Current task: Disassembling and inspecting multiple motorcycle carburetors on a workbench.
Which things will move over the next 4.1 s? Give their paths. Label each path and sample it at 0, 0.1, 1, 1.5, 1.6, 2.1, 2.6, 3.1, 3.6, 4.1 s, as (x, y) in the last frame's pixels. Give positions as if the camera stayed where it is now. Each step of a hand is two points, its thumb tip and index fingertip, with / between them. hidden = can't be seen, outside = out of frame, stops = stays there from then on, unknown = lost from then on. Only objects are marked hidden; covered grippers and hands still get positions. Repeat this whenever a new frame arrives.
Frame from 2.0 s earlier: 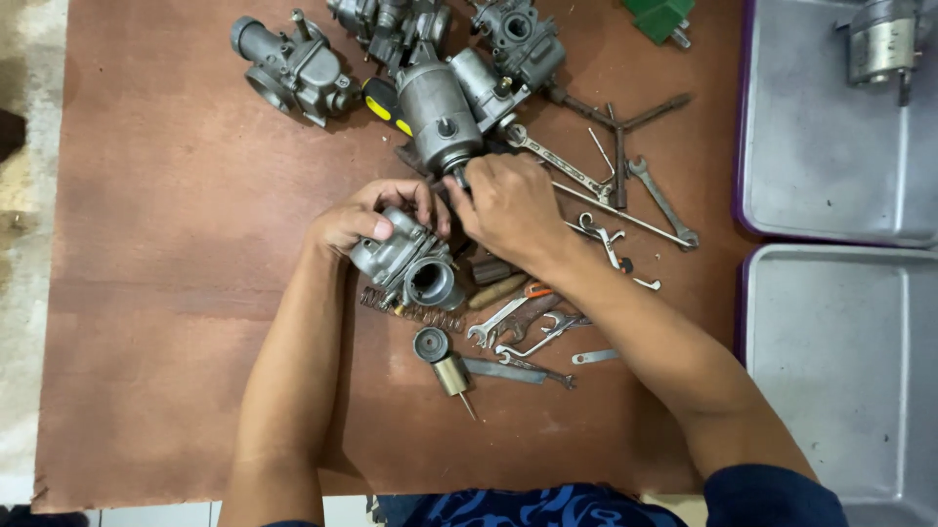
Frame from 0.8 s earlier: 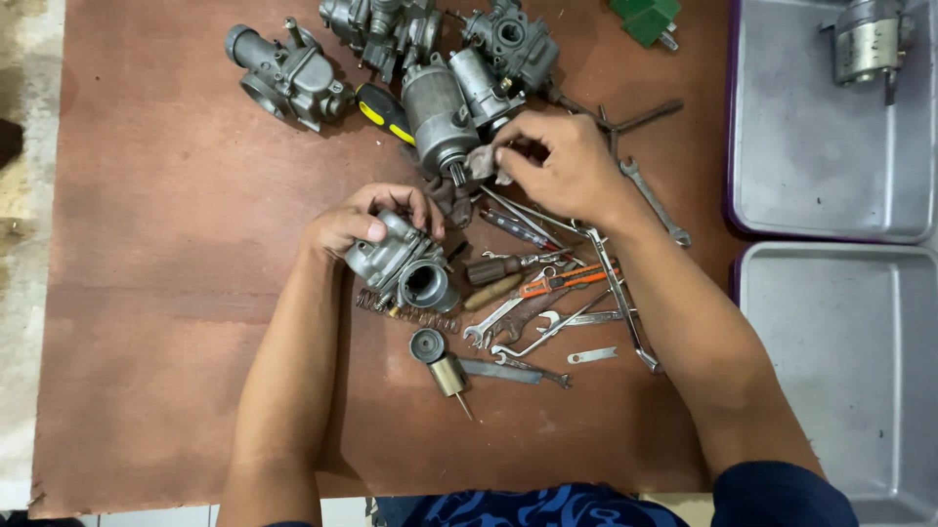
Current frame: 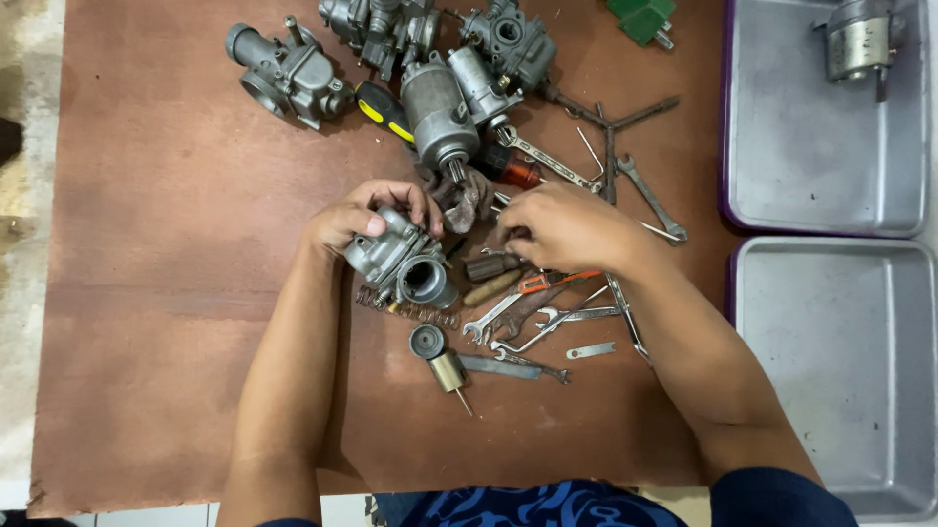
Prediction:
clear and red tester screwdriver: (498, 218) (498, 218) (514, 227) (506, 229) (514, 220) (494, 196) (472, 197) (469, 201) (493, 182) (484, 238)
left hand: (376, 233)/(419, 221) (377, 234)/(418, 221) (376, 233)/(417, 222) (375, 235)/(418, 222) (375, 234)/(418, 223) (377, 236)/(421, 223) (381, 235)/(427, 224) (381, 236)/(425, 224) (374, 251)/(424, 227) (372, 252)/(419, 226)
right hand: (517, 243)/(511, 243) (526, 231)/(522, 231) (541, 232)/(553, 226) (520, 246)/(535, 227) (522, 243)/(535, 219) (503, 205)/(496, 162) (463, 194)/(474, 170) (448, 198)/(463, 176) (495, 177)/(501, 156) (504, 258)/(509, 237)

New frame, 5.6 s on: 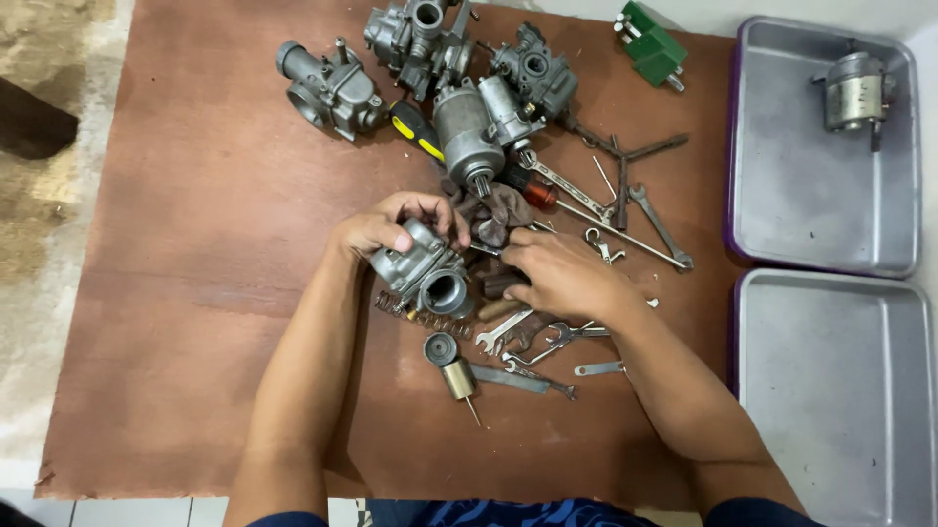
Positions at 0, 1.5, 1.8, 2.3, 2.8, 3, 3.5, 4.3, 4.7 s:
dark brown-handled screwdriver: (500, 283) (375, 160) (366, 163) (368, 167) (363, 167) (369, 164) (359, 170) (483, 225) (523, 226)
left hand: (402, 249)/(446, 232) (411, 255)/(451, 213) (426, 253)/(443, 222) (426, 258)/(446, 230) (412, 257)/(429, 236) (417, 256)/(435, 236) (413, 254)/(433, 224) (402, 246)/(456, 213) (401, 250)/(455, 220)
right hand: (515, 295)/(516, 275) (380, 167)/(362, 100) (371, 182)/(351, 103) (373, 173)/(350, 127) (363, 192)/(343, 120) (369, 179)/(347, 120) (364, 188)/(340, 129) (480, 245)/(454, 208) (541, 258)/(527, 234)

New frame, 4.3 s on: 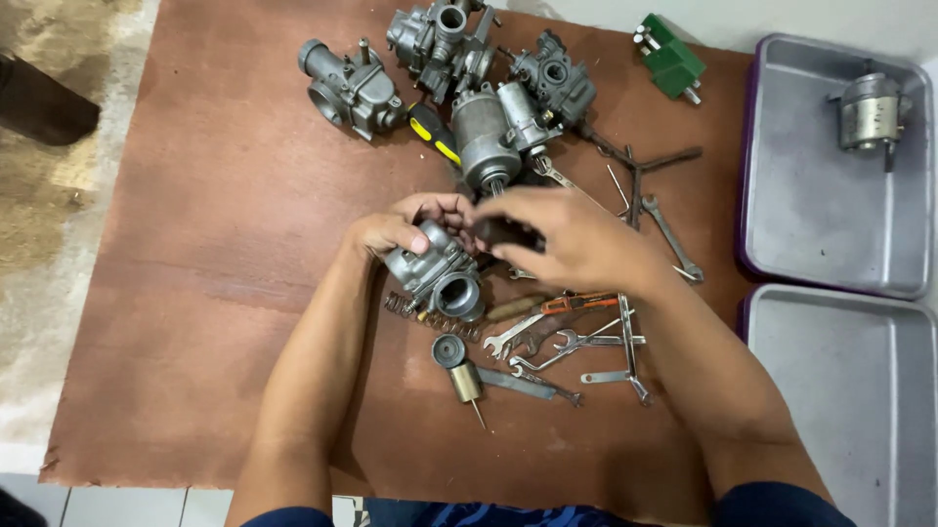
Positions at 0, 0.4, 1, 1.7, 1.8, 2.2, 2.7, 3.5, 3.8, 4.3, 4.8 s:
clear and red tester screwdriver: (508, 261) (508, 261) (516, 261) (553, 222) (541, 227) (532, 229) (532, 233) (531, 238) (530, 240) (532, 243) (531, 263)
dark brown-handled screwdriver: (506, 231) (539, 236) (548, 246) (563, 263) hidden hidden hidden hidden hidden hidden hidden
left hand: (422, 249)/(475, 220) (421, 253)/(474, 227) (422, 254)/(476, 227) (421, 253)/(474, 226) (422, 252)/(474, 226) (424, 252)/(477, 226) (423, 253)/(477, 228) (423, 256)/(475, 230) (423, 256)/(475, 230) (421, 255)/(474, 227) (424, 258)/(460, 251)
right hand: (500, 252)/(477, 214) (554, 269)/(542, 244) (532, 276)/(536, 257) (548, 242)/(545, 207) (536, 245)/(536, 204) (528, 238)/(537, 208) (520, 250)/(539, 211) (513, 254)/(539, 221) (511, 256)/(536, 226) (511, 256)/(535, 232) (502, 275)/(524, 260)

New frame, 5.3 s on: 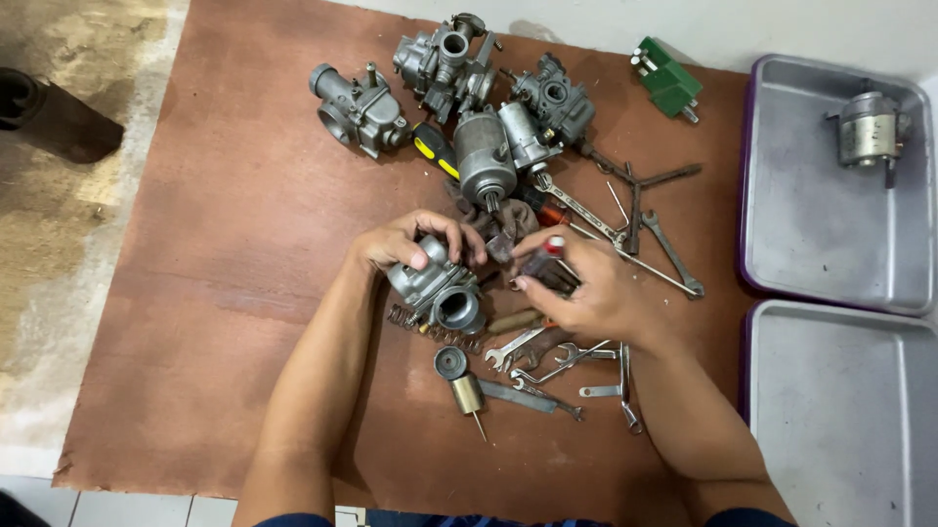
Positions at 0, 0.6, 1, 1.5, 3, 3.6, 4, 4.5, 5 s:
clear and red tester screwdriver: (542, 263) (512, 304) stops
dark brown-handled screwdriver: hidden hidden (557, 245) (460, 154) (387, 183) (380, 184) (389, 182) (386, 185) (393, 177)
left hand: (419, 266)/(456, 259) (416, 266)/(454, 259) (416, 265)/(468, 240) (414, 266)/(469, 237) (430, 274)/(444, 247) (428, 271)/(447, 236) (430, 277)/(450, 232) (424, 267)/(443, 239) (434, 274)/(448, 254)
right hand: (523, 285)/(523, 253) (549, 291)/(546, 269) (554, 262)/(560, 239) (465, 154)/(456, 103) (381, 201)/(364, 150) (376, 196)/(358, 155) (380, 198)/(368, 152) (377, 203)/(362, 161) (375, 191)/(368, 147)

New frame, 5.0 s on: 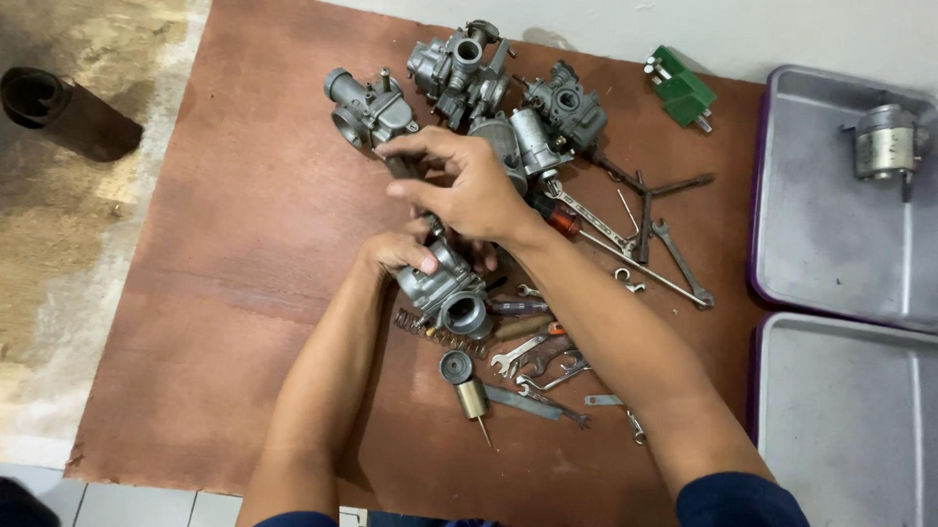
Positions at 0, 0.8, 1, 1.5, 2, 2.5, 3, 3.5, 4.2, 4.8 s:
clear and red tester screwdriver: (519, 307) (519, 307) (511, 302) (535, 268) (528, 256) (520, 269) (493, 329) (503, 332) (495, 342) (498, 285)
dark brown-handled screwdriver: (406, 176) (527, 271) hidden hidden hidden hidden (545, 266) stops
left hand: (445, 274)/(459, 254) (426, 261)/(479, 238) (427, 262)/(479, 238) (426, 263)/(479, 239) (429, 263)/(483, 238) (429, 264)/(484, 239) (428, 262)/(483, 237) (425, 258)/(484, 236) (416, 211)/(486, 210) (462, 200)/(496, 226)
right hand: (389, 190)/(382, 146) (538, 285)/(529, 269) (531, 306)/(538, 288) (550, 287)/(536, 257) (544, 263)/(551, 238) (539, 274)/(550, 252) (498, 336)/(504, 320) (499, 333)/(506, 319) (486, 342)/(486, 327) (491, 283)/(494, 264)

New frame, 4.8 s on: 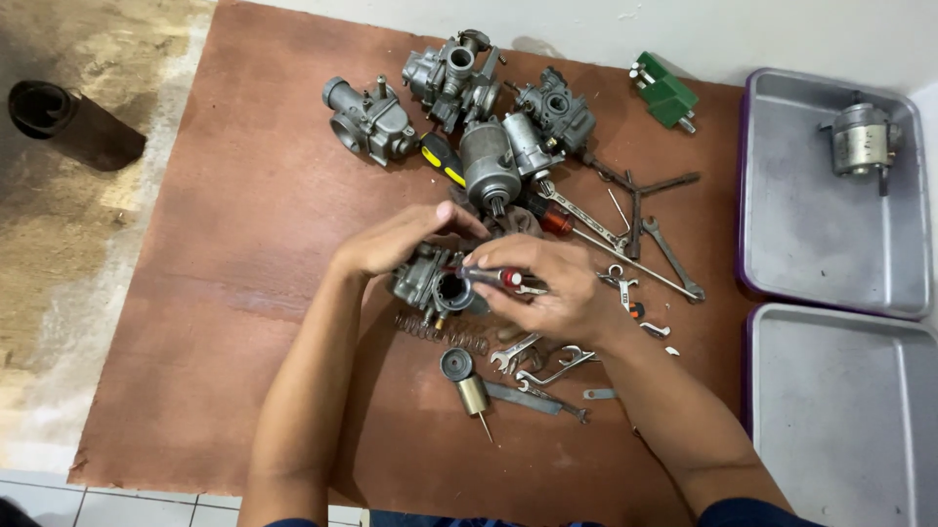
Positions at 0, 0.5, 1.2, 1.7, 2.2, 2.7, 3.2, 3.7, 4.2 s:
grey metal carburetor body: (435, 284) (433, 280) (436, 280) (436, 280) (441, 297) stops
clear and red tester screwdriver: (485, 274) (465, 253) (517, 266) (510, 299) stops
dark brown-handled screwdriver: (531, 270) (531, 270) (531, 270) (531, 270) (531, 270) (531, 270) (531, 270) (530, 269) (547, 236)
left hand: (451, 205)/(484, 232) (454, 226)/(466, 244) (419, 179)/(474, 242) (420, 182)/(484, 232) (420, 195)/(503, 216) (452, 244)/(494, 222) (439, 317)/(476, 258) (435, 308)/(468, 257) (434, 303)/(468, 253)
right hand: (480, 283)/(482, 265) (460, 264)/(459, 241) (519, 281)/(514, 254) (508, 323)/(514, 287) (475, 348)/(498, 321) (464, 352)/(492, 333) (466, 357)/(494, 331) (539, 288)/(538, 261) (547, 256)/(553, 228)

